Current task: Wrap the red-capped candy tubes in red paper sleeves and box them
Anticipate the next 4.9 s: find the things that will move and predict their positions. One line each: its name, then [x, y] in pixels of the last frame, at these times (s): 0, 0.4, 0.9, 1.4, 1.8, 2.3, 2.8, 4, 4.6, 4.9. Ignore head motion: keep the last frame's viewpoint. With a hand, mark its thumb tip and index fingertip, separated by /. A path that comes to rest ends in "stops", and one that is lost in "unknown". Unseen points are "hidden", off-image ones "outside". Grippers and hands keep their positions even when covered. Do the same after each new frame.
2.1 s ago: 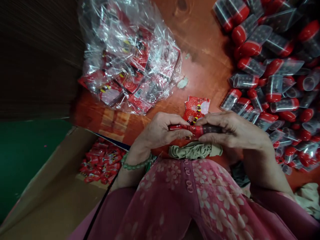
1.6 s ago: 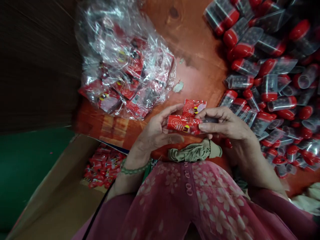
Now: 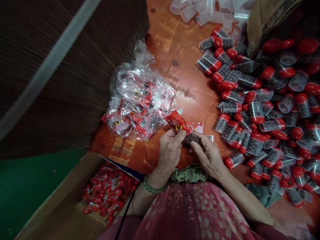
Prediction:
red-capped candy tube: [190, 136] [187, 135] [185, 130] [183, 125] [183, 125] [183, 125] [180, 125] hidden hidden hidden
red printed sleeve: [178, 123] [174, 122] [176, 114] [174, 112] [175, 112] [176, 113] [172, 113] hidden hidden hidden
light green cloth: [190, 175] [190, 175] [190, 175] [190, 175] [190, 175] [190, 175] [190, 175] [185, 178] [187, 174] [198, 177]
left hand: [187, 130]/[187, 129] [185, 129]/[190, 128] [181, 129]/[192, 121] [182, 122]/[188, 117] [187, 124]/[189, 120] [184, 119]/[186, 122] [179, 114]/[185, 115] [95, 219]/[53, 218] [185, 168]/[178, 173] [187, 164]/[185, 154]
right hand: [192, 144]/[187, 134] [189, 143]/[185, 136] [187, 137]/[182, 134] [184, 135]/[180, 130] [185, 134]/[180, 134] [186, 131]/[181, 134] [182, 129]/[181, 125] [197, 183]/[189, 168] [189, 170]/[190, 171] [194, 163]/[194, 153]

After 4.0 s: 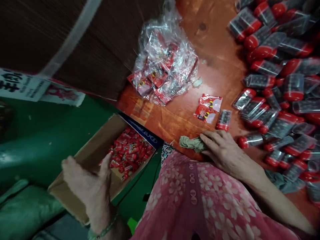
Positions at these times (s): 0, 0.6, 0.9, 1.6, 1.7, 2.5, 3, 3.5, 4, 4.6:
red-capped candy tube: [224, 120] [224, 120] [224, 120] [224, 120] [224, 120] [221, 126] [217, 129] [211, 133] [213, 133] [214, 124]
red printed sleeve: [204, 115] [204, 115] [204, 115] [203, 116] [204, 116] [202, 120] [202, 127] [203, 131] [197, 131] [195, 112]
light green cloth: [194, 143] [196, 140] [207, 144] stops
left hand: [118, 156]/[92, 143] [196, 136]/[187, 141] [199, 129]/[198, 122] [205, 120]/[207, 117] [203, 121]/[207, 119] [205, 122]/[201, 123] [208, 128]/[202, 127] [207, 131]/[202, 131] [204, 130]/[205, 130] [212, 116]/[213, 116]
right hand: [205, 151]/[199, 137] [199, 138]/[200, 141] [205, 130]/[207, 123] [211, 123]/[206, 123] [212, 126]/[206, 124] [228, 124]/[218, 117] [223, 131]/[216, 125] [215, 133]/[211, 131] [214, 134]/[205, 132] [214, 125]/[203, 120]

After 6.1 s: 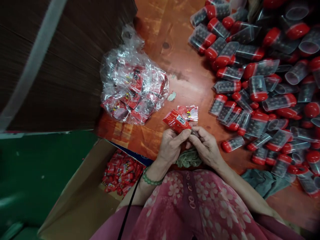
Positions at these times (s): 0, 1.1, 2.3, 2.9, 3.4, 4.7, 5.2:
red-capped candy tube: [189, 131] [96, 168] hidden hidden hidden hidden hidden
red printed sleeve: [177, 122] [101, 168] hidden hidden hidden hidden hidden
red-capped candy tube: [233, 143] [233, 143] hidden [218, 146] [202, 144] [200, 151] [197, 147]
red printed sleeve: [189, 113] [189, 113] [187, 113] [186, 124] [185, 142] [184, 151] [180, 147]
left hand: [190, 130]/[196, 127] [110, 164]/[112, 164] [186, 122]/[189, 117] [189, 129]/[189, 129] [189, 144]/[188, 142] [191, 155]/[191, 152] [191, 154]/[188, 149]
right hand: [189, 136]/[186, 134] [191, 129]/[187, 123] [234, 154]/[223, 141] [225, 141]/[210, 132] [203, 151]/[194, 139] [199, 157]/[187, 151] [192, 154]/[191, 151]

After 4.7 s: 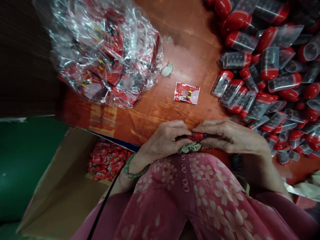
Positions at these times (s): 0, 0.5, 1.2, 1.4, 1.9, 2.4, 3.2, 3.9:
red-capped candy tube: [204, 137] [201, 132] [212, 131] [217, 139] [215, 141] [214, 138] [204, 122] [189, 124]
red printed sleeve: [185, 137] [180, 133] [193, 134] [199, 138] [195, 139] [195, 135] [183, 115] [167, 105]
left hand: [193, 141]/[193, 138] [194, 140]/[189, 134] [202, 134]/[193, 139] [208, 137]/[198, 142] [209, 145]/[201, 139] [208, 140]/[203, 133] [201, 122]/[195, 108] [191, 122]/[184, 108]
right hand: [202, 142]/[189, 136] [195, 140]/[194, 137] [215, 138]/[206, 126] [219, 141]/[211, 132] [217, 145]/[210, 134] [215, 142]/[211, 130] [211, 125]/[205, 116] [195, 133]/[194, 117]

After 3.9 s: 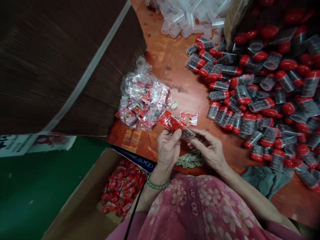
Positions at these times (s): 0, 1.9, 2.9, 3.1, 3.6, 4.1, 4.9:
red-capped candy tube: [214, 110] [214, 110] [208, 108] [209, 104] [237, 127] [238, 150] [227, 153]
red printed sleeve: [189, 119] [189, 119] [187, 113] [189, 114] [206, 130] [216, 149] [209, 149]
right hand: [191, 141]/[191, 131] [196, 125]/[189, 123] [205, 113]/[210, 102] [210, 111]/[207, 105] [234, 132]/[233, 119] [239, 153]/[233, 146] [231, 155]/[218, 148]

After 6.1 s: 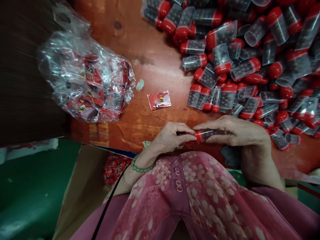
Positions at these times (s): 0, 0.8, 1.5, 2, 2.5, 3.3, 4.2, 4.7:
red-capped candy tube: [206, 135] [207, 134] [202, 131] [199, 126] [196, 117] [168, 107] [162, 105] [155, 101]
red printed sleeve: [186, 135] [187, 133] [185, 132] [184, 130] [172, 120] [141, 94] [135, 89] [134, 85]
left hand: [197, 138]/[197, 137] [196, 136]/[197, 136] [196, 135]/[194, 136] [193, 129]/[190, 134] unknown
right hand: [206, 140]/[191, 132] [207, 140]/[192, 130] [204, 137]/[188, 131] [198, 131]/[189, 128] [192, 121]/[186, 111] [163, 114]/[165, 101] [160, 110]/[163, 108] [158, 106]/[160, 106]

